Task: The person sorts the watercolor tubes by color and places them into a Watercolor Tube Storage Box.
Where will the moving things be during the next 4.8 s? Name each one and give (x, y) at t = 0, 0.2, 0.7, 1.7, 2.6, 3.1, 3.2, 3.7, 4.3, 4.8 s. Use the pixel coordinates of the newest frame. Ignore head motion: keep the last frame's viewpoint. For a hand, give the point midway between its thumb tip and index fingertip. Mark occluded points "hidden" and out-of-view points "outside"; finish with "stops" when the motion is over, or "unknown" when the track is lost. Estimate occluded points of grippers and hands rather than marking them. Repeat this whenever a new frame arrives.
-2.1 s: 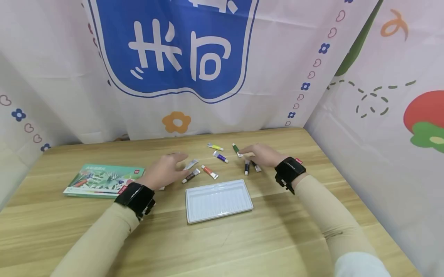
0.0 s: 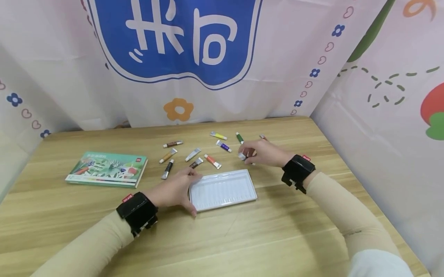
dark teal paint tube: (244, 158) (228, 166) (200, 193) (197, 198) stops
right hand: (236, 158) (220, 166) (193, 187) (191, 200) (213, 180) (243, 158) (245, 158) (246, 160) (247, 160) (241, 153)

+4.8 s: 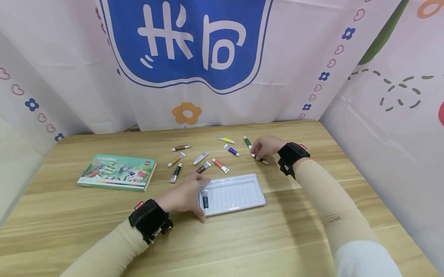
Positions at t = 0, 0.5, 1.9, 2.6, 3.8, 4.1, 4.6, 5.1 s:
green paint tube: (248, 143) (248, 144) (232, 169) (213, 199) stops
right hand: (249, 157) (239, 143) (227, 168) (207, 195) (204, 200) (204, 202) (205, 204) (208, 200)

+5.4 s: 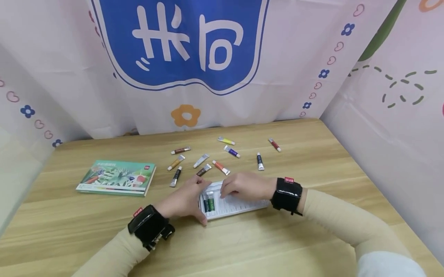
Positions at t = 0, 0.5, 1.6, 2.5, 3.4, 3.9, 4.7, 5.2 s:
navy blue paint tube: (260, 161) hidden (260, 165) (237, 172) (216, 200) stops
right hand: (219, 196) (245, 166) (250, 165) (227, 173) (208, 196) (208, 195) (208, 205) (210, 205)

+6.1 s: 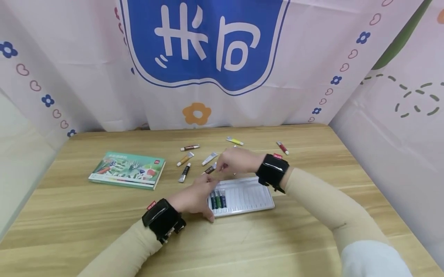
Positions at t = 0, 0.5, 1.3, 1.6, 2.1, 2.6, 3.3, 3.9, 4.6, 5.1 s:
black paint tube: (185, 172) (185, 174) (182, 174) (193, 162) (228, 185) (227, 198) stops
right hand: (212, 175) (179, 171) (176, 178) (183, 167) (217, 180) (219, 191) (221, 196) (222, 195) (223, 189) (213, 176)

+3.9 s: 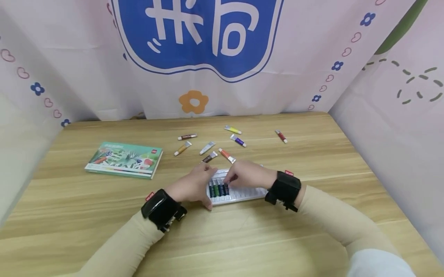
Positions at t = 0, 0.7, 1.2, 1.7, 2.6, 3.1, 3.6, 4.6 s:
dark brown paint tube: (210, 157) (210, 157) (210, 157) (206, 161) (213, 157) (228, 162) (236, 184) (233, 188)
right hand: (221, 185) (221, 179) (211, 166) (199, 161) (206, 159) (220, 164) (229, 179) (224, 182)

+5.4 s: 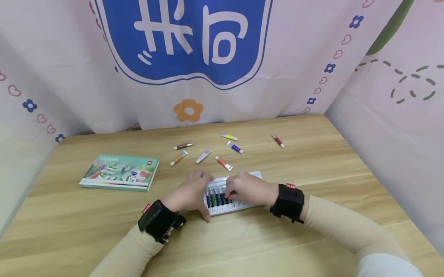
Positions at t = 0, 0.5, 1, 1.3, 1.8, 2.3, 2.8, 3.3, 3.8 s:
violet paint tube: (235, 147) (235, 147) (234, 149) (235, 149) (238, 151) (239, 155) (244, 157) (242, 156) hidden
right hand: (221, 199) (224, 184) (224, 147) (225, 147) (228, 151) (230, 155) (232, 156) (218, 148) (173, 145)

